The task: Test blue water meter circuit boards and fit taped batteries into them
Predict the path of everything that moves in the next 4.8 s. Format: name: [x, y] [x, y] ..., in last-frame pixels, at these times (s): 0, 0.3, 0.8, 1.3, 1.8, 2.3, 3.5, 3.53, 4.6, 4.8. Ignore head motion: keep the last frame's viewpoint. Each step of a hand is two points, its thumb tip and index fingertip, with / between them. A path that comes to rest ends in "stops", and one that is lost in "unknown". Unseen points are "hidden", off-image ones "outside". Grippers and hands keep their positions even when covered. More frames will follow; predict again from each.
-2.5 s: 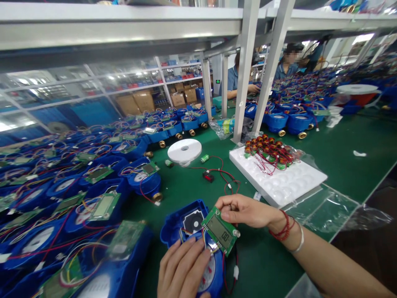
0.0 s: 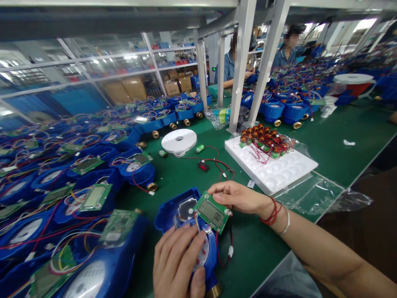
left hand: [197, 266]/[203, 237] [197, 266]/[204, 237] [199, 267]/[204, 237] [199, 268]/[204, 237] [199, 268]/[204, 238] [191, 247]/[189, 226] [200, 216]/[199, 223] [200, 217]/[199, 223] [197, 219]/[198, 226] [196, 218]/[198, 225]

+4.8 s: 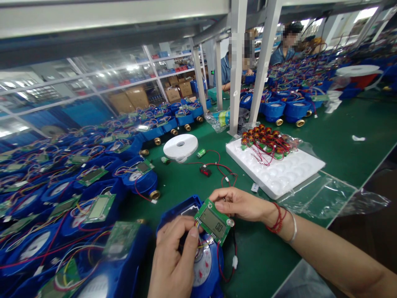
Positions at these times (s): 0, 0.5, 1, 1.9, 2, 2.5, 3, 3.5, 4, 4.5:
green circuit board with LCD: [213, 221] [213, 221] [213, 221] [213, 220] [213, 221] [214, 220] [214, 217] [215, 212] [194, 217] [186, 208]
left hand: [197, 229]/[200, 236] [197, 231]/[198, 236] [198, 230]/[198, 234] [205, 235]/[202, 240] [204, 235]/[201, 240] [206, 237]/[202, 237] [206, 234]/[199, 227] [203, 233]/[193, 217] [190, 231]/[191, 230] [175, 222]/[183, 222]
right hand: [216, 206]/[209, 209] [216, 207]/[209, 209] [216, 207]/[209, 209] [216, 205]/[209, 208] [216, 206]/[209, 209] [217, 205]/[209, 207] [217, 202]/[209, 203] [220, 197]/[205, 194] [205, 221]/[183, 201] [204, 201]/[200, 195]

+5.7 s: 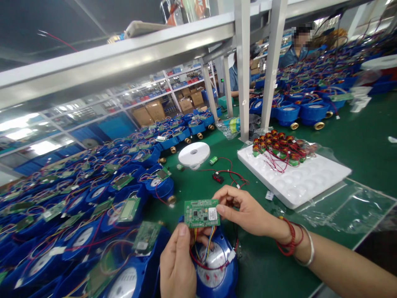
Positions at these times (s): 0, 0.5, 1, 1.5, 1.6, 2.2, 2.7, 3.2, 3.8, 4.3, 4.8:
green circuit board with LCD: [202, 214] [202, 213] [202, 215] [203, 215] [203, 215] [202, 215] [201, 214] [201, 212] [201, 211] [199, 214] [215, 216]
left hand: [189, 225]/[202, 223] [188, 226]/[202, 224] [197, 225]/[202, 226] [200, 226]/[203, 228] [200, 226]/[204, 228] [200, 225]/[201, 227] [200, 225]/[199, 223] [199, 226]/[203, 224] [199, 226]/[203, 223] [197, 226]/[203, 230] [217, 242]/[213, 227]
right hand: [217, 210]/[214, 204] [217, 210]/[215, 203] [218, 211]/[216, 203] [218, 209]/[217, 205] [217, 210]/[217, 206] [218, 208]/[217, 205] [218, 216]/[215, 204] [218, 212]/[214, 202] [217, 208]/[212, 193] [219, 209]/[211, 198] [221, 232]/[205, 194]

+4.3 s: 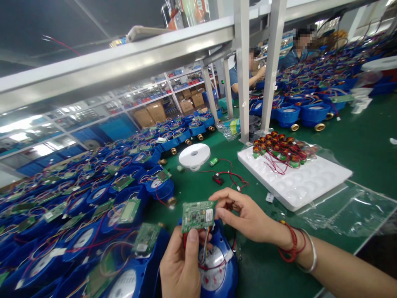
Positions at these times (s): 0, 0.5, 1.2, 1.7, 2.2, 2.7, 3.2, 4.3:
green circuit board with LCD: [198, 216] [215, 218] [210, 222] [207, 226] [207, 226] [207, 226] [206, 224] [207, 229]
left hand: [196, 228]/[202, 232] [216, 245]/[213, 230] [208, 231]/[206, 219] [209, 235]/[205, 217] [208, 234]/[208, 221] [208, 232]/[208, 226] [200, 229]/[206, 236] [194, 227]/[199, 221]
right hand: [218, 211]/[210, 200] [220, 235]/[204, 196] [223, 241]/[201, 198] [222, 242]/[199, 202] [220, 239]/[199, 202] [218, 243]/[198, 203] [220, 239]/[200, 200] [218, 245]/[198, 204]

